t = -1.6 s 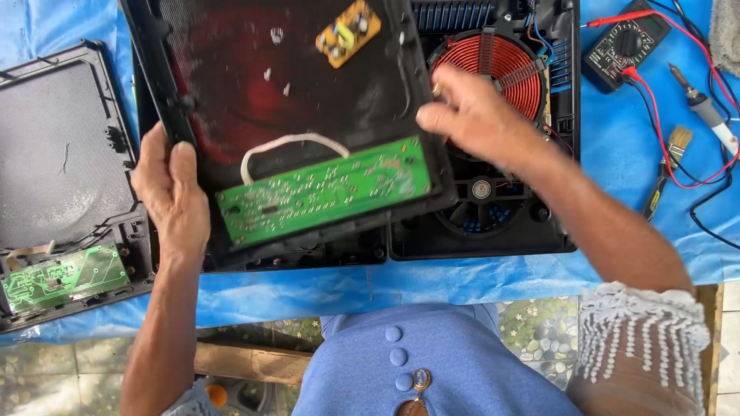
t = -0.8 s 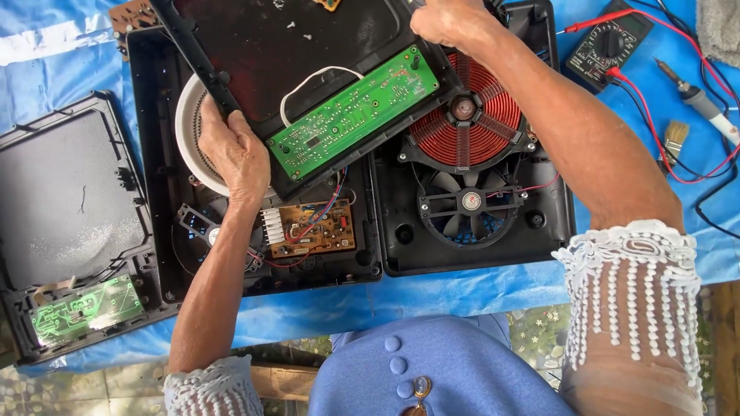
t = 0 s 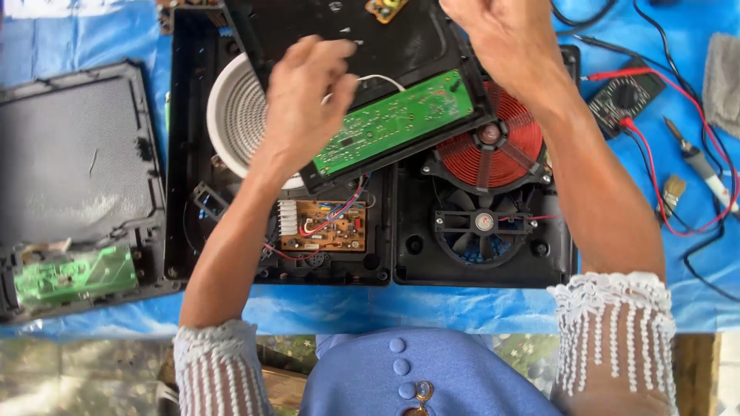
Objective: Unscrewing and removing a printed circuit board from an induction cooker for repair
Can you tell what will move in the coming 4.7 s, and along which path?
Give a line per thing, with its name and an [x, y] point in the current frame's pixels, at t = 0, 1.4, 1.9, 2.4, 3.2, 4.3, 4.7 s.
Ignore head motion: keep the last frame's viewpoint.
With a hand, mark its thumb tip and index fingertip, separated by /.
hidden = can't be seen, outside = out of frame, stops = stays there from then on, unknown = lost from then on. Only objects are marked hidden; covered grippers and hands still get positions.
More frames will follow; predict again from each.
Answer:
clear tester screwdriver with brass cap: hidden [395, 111] [396, 109] [392, 98] [394, 102] [391, 99] [379, 110]
left hand: [347, 75]/[353, 50] [378, 129]/[376, 125] [382, 128]/[378, 125] [377, 120]/[372, 123] [379, 122]/[371, 120] [384, 129]/[387, 100] [387, 123]/[383, 106]
right hand: outside/[478, 7] [370, 111]/[375, 110] [370, 108]/[376, 111] [366, 110]/[386, 81] [369, 109]/[381, 90] [381, 102]/[377, 89] [354, 116]/[360, 90]

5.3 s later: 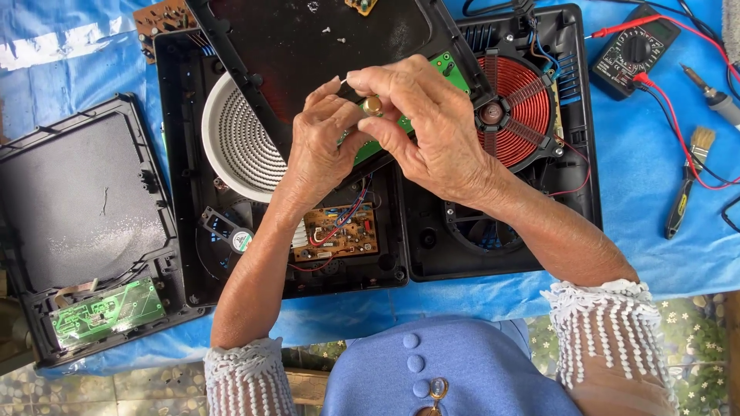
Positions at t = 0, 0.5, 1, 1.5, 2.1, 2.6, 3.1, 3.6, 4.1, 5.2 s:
clear tester screwdriver with brass cap: [369, 109] [386, 120] [384, 114] [388, 120] [380, 125] [386, 131] [500, 139] [545, 143] [540, 140] [534, 139]
left hand: [376, 119]/[366, 123] [378, 128]/[367, 129] [376, 118]/[356, 131] [377, 123]/[357, 133] [374, 126]/[357, 131] [364, 119]/[358, 129] [367, 118]/[360, 126] [376, 103]/[351, 102] [302, 19]/[312, 24] [289, 16]/[294, 10]
right hand: [357, 114]/[354, 80] [394, 110]/[378, 96] [360, 122]/[390, 115] [361, 124]/[381, 112] [402, 122]/[388, 113] [403, 131]/[387, 120] [520, 138]/[520, 128] [583, 157]/[595, 150] [574, 149]/[589, 141] [570, 145]/[582, 135]

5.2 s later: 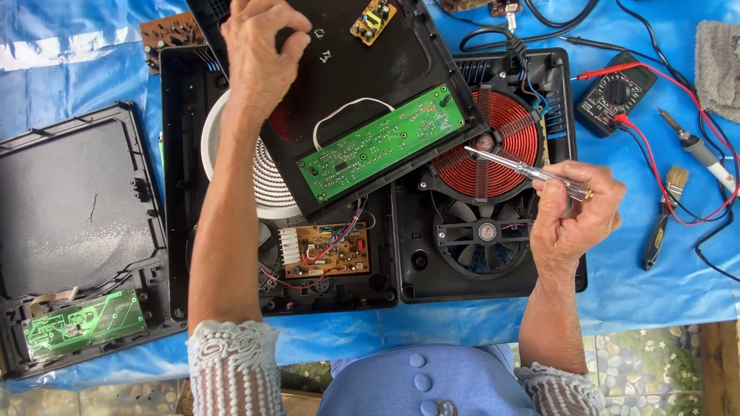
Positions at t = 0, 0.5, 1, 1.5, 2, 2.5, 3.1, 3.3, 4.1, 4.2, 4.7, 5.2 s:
clear tester screwdriver with brass cap: [527, 170] [513, 172] [384, 179] [333, 155] [323, 149] [318, 146] [302, 145] hidden hidden hidden hidden hidden
left hand: [300, 38]/[306, 34] [338, 69]/[340, 82] [331, 137]/[351, 138] [291, 145]/[308, 144] [306, 157]/[312, 153] [305, 154]/[309, 155] [307, 155]/[306, 143] [302, 157]/[302, 145] [304, 154]/[298, 154] [303, 156]/[298, 158] [299, 148]/[299, 148] [305, 153]/[293, 155]
right hand: [560, 178]/[571, 170] [528, 171]/[562, 169] [398, 197]/[406, 181] [326, 159]/[331, 144] [311, 153]/[316, 140] [304, 155]/[308, 139] [284, 154]/[301, 137] [277, 152]/[298, 140] [271, 154]/[299, 144] [275, 155]/[298, 144] [273, 143]/[262, 130] [229, 120]/[262, 157]

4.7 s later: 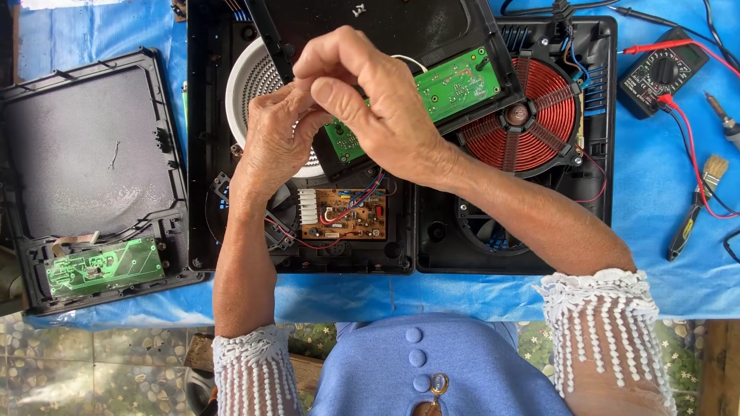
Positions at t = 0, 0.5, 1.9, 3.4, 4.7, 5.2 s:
clear tester screwdriver with brass cap: hidden hidden [308, 68] hidden [526, 131] [540, 142]
left hand: [332, 101]/[330, 102] [335, 108]/[323, 110] [332, 96]/[320, 102] [314, 109]/[300, 131] [312, 24]/[311, 44] unknown
right hand: [315, 82]/[302, 70] [277, 45]/[299, 100] [271, 81]/[314, 63] [289, 68]/[270, 63] [561, 109]/[567, 105] [580, 129]/[582, 121]

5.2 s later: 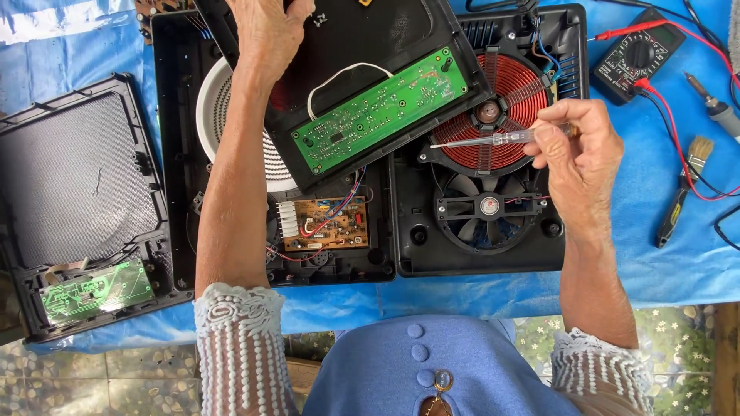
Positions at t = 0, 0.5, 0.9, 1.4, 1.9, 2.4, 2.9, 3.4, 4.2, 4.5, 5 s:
clear tester screwdriver with brass cap: [506, 138] [504, 134] [369, 156] [312, 163] [310, 159] [304, 163] [294, 169] [289, 167] [283, 164] [269, 167] hidden
right hand: [544, 122]/[546, 114] [536, 121]/[557, 110] [371, 163]/[379, 144] [315, 160]/[312, 150] [314, 156]/[312, 145] [295, 155]/[302, 151] [270, 187]/[246, 154] [222, 185]/[230, 198] [271, 169]/[281, 157] [274, 163]/[239, 152] [269, 174]/[245, 158]

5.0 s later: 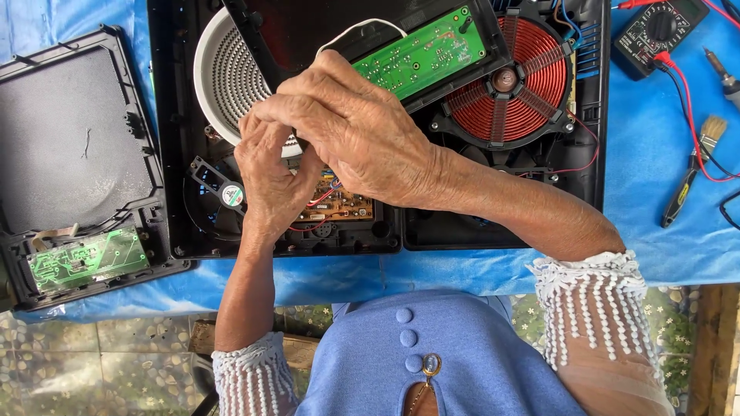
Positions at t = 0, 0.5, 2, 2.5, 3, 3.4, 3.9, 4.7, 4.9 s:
clear tester screwdriver with brass cap: hidden hidden [493, 96] [528, 112] [551, 109] [571, 121] [591, 139] [643, 142] [647, 152]
left hand: [314, 138]/[310, 132] [307, 134]/[308, 127] [299, 51]/[296, 57] unknown
right hand: [286, 127]/[259, 109] [298, 111]/[268, 105] [494, 82]/[512, 64] [535, 99]/[552, 89] [560, 103]/[593, 83] [589, 112]/[617, 101] [603, 131]/[627, 119] [676, 123]/[705, 111] [699, 124]/[718, 116]

